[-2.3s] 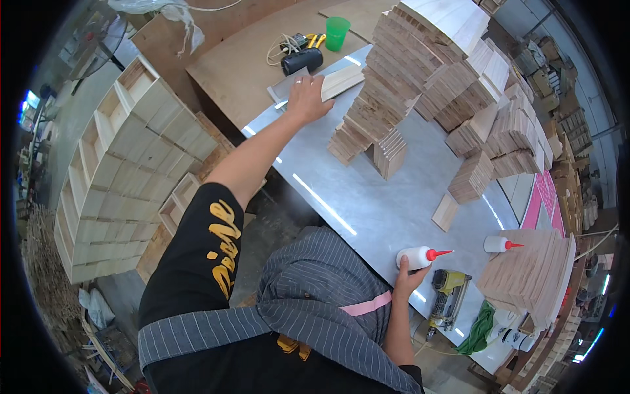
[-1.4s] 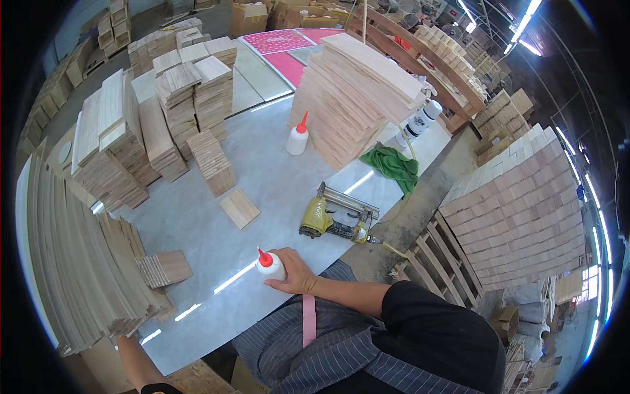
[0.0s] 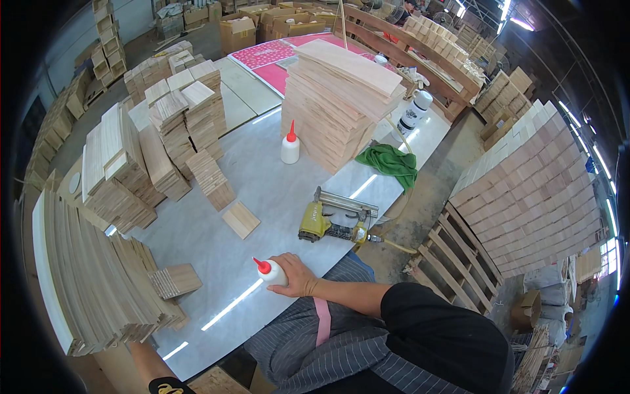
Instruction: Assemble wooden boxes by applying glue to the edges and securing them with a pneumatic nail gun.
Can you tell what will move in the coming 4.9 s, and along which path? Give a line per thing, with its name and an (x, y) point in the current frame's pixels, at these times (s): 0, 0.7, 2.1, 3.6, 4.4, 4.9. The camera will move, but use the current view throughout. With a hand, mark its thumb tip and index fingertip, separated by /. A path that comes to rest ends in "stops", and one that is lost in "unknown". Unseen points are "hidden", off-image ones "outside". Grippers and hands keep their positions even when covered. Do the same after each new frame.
white glue bottle with red nozzle: (273, 273) (275, 271) (270, 194) stops
long wooden board: (47, 266) (47, 266) hidden (231, 315) (244, 316) (261, 339)
small wooden end piece: hidden hidden hidden (184, 273) (294, 274) (291, 272)
left hand: (140, 294)/(127, 274) (122, 280)/(113, 265) unknown
right hand: (270, 288)/(270, 260) (271, 286)/(272, 257) (249, 236)/(251, 212) (195, 289)/(170, 253) (302, 296)/(283, 259) (298, 297)/(280, 258)

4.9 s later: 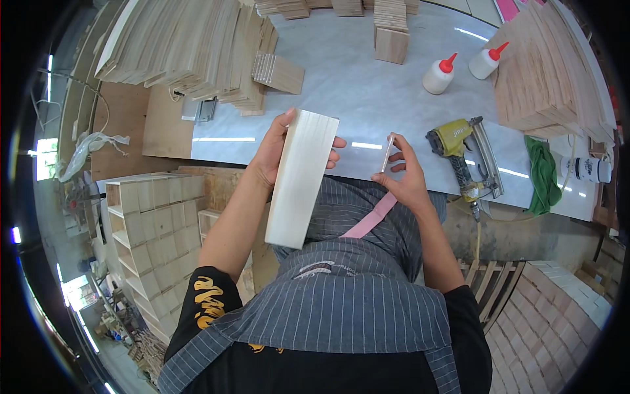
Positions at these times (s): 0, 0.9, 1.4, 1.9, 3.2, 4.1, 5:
long wooden board: (301, 179) (305, 193) (298, 167) (318, 206) (307, 160) (315, 159) (316, 159)
small wooden end piece: (388, 155) (396, 167) (369, 159) (371, 159) (365, 162) stops
left hand: (291, 105)/(337, 126) (351, 210)/(351, 163) (351, 190)/(351, 133) (335, 158)/(342, 173) (355, 183)/(361, 136) (345, 183)/(360, 142) unknown
right hand: (371, 179)/(392, 134) (418, 178)/(391, 135) (365, 185)/(373, 135) (363, 183)/(376, 137) (361, 180)/(366, 137) (358, 183)/(364, 141) (357, 184)/(365, 141)

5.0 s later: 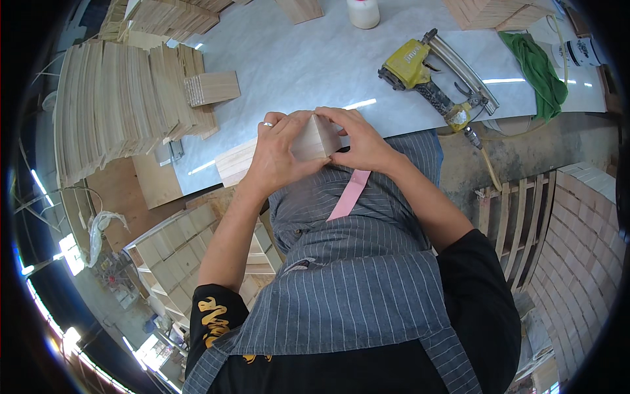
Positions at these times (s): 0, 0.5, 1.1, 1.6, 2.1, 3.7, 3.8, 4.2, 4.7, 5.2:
yellow pneumatic nail gun: (426, 77) (426, 77) (426, 77) (426, 77) (432, 66) (347, 105) (350, 114) (355, 144) (391, 101) (438, 63)
long wooden board: (274, 153) (274, 152) (272, 153) (273, 151) (276, 148) (280, 144) (280, 145) (282, 144) (273, 162) (251, 165)
small wooden end piece: (328, 136) (329, 134) (335, 132) (335, 130) hidden hidden hidden hidden hidden (213, 158)
right hand: (331, 158)/(319, 111) (332, 157)/(320, 110) (341, 154)/(325, 106) (356, 141)/(343, 95) (429, 85)/(439, 54) (371, 125)/(379, 98) (374, 133)/(381, 103) (383, 163)/(388, 132) (407, 124)/(411, 86) (450, 84)/(448, 42)

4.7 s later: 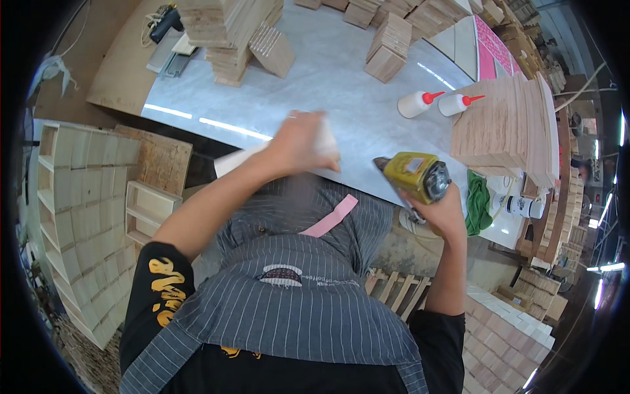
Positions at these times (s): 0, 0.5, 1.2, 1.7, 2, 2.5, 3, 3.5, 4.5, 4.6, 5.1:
yellow pneumatic nail gun: (417, 177) (426, 167) stops
long wooden board: (274, 155) (238, 140) (280, 133) (281, 133) (290, 155) stops
small wooden end piece: hidden (204, 105) (234, 132) (224, 117) hidden hidden hidden hidden hidden hidden hidden
small wooden end piece: hidden hidden (284, 56) (368, 158) (349, 165) (338, 169) (337, 169) (333, 170) (334, 170) (334, 170) (342, 170)
left hand: (333, 161)/(322, 120) (182, 111)/(194, 109) (316, 204)/(313, 189) (324, 162)/(333, 127) (330, 185)/(347, 145) (326, 187)/(348, 145) (323, 184)/(345, 144) stops
right hand: (405, 194)/(418, 173) (417, 182)/(438, 158) (274, 75)/(298, 31) (353, 179)/(377, 141) (339, 184)/(360, 145) (332, 185)/(345, 146) (332, 183)/(343, 145) (326, 187)/(341, 147) (328, 188)/(342, 148) (328, 188)/(341, 149) (356, 181)/(378, 147)

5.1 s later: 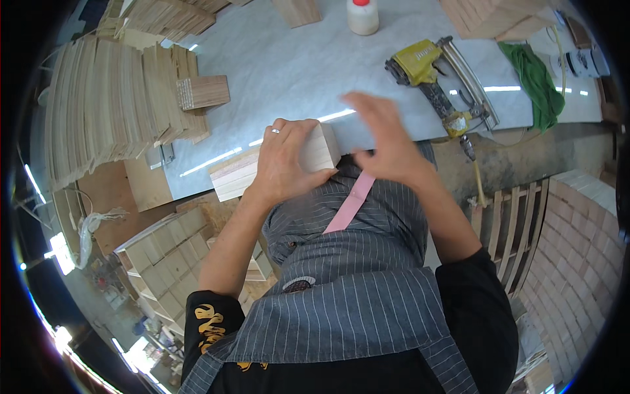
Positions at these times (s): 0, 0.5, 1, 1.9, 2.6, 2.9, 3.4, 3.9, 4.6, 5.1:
white glue bottle with red nozzle: (362, 16) (362, 16) (362, 16) (362, 16) (362, 16) (362, 16) (362, 16) (376, 2) (276, 109) (256, 123)
yellow pneumatic nail gun: (434, 77) (429, 68) (373, 119) (380, 153) (393, 135) (463, 77) (443, 88) stops
long wooden board: (272, 164) (271, 164) (270, 163) (267, 163) (263, 165) (275, 157) (303, 144) (299, 124) (303, 129) (303, 131)
small wooden end piece: hidden hidden hidden hidden hidden hidden (250, 140) (252, 141) (259, 137) (266, 137)
small wooden end piece: (332, 145) hidden hidden hidden hidden (329, 130) (365, 106) (368, 93) (367, 105) (371, 113)
left hand: (325, 170)/(316, 123) (340, 163)/(328, 118) (347, 160)/(334, 115) (345, 159)/(333, 118) (345, 165)/(328, 111) (288, 151)/(283, 136) (322, 153)/(327, 138) (335, 142)/(316, 109) (336, 136)/(314, 107) (346, 138)/(323, 108)
right hand: (358, 145)/(348, 97) (434, 86)/(445, 45) (385, 145)/(393, 112) (397, 177)/(397, 144) (404, 159)/(409, 121) (474, 96)/(468, 54) (421, 93)/(431, 54) (362, 12)/outside (320, 107)/(330, 46) (285, 117)/(290, 71)

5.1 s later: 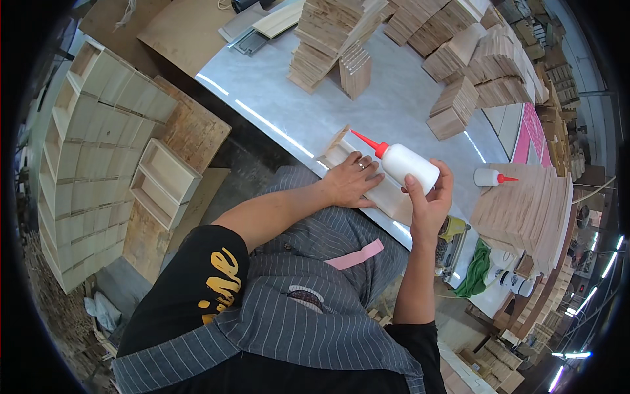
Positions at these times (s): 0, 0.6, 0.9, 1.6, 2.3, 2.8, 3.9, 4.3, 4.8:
white glue bottle with red nozzle: (408, 167) (404, 162) (404, 164) (393, 179) (403, 169) (458, 237) (451, 251) (449, 256) (458, 172)
long wooden board: (366, 177) (364, 176) (365, 177) (363, 177) (363, 179) (351, 174) (351, 174) (349, 170) (342, 170)
small wooden end piece: (335, 147) (334, 146) (334, 147) (333, 146) (331, 145) (309, 133) (309, 133) (306, 130) (301, 135)
small wooden end piece: (404, 210) (402, 210) (402, 211) (401, 211) (401, 211) (398, 204) (393, 203) (392, 201) (379, 199)
left hand: (371, 205)/(379, 175) (373, 205)/(380, 174) (372, 205)/(379, 175) (373, 205)/(379, 181) (370, 205)/(377, 175) (356, 199)/(367, 170) (356, 200)/(366, 171) (354, 197)/(364, 168) (346, 198)/(358, 172)
right hand: (406, 178)/(430, 161) (401, 174)/(429, 156) (399, 177)/(426, 157) (387, 194)/(414, 170) (399, 182)/(424, 160) (460, 246)/(469, 236) (440, 258)/(455, 246) (442, 265)/(453, 250) (445, 174)/(461, 162)

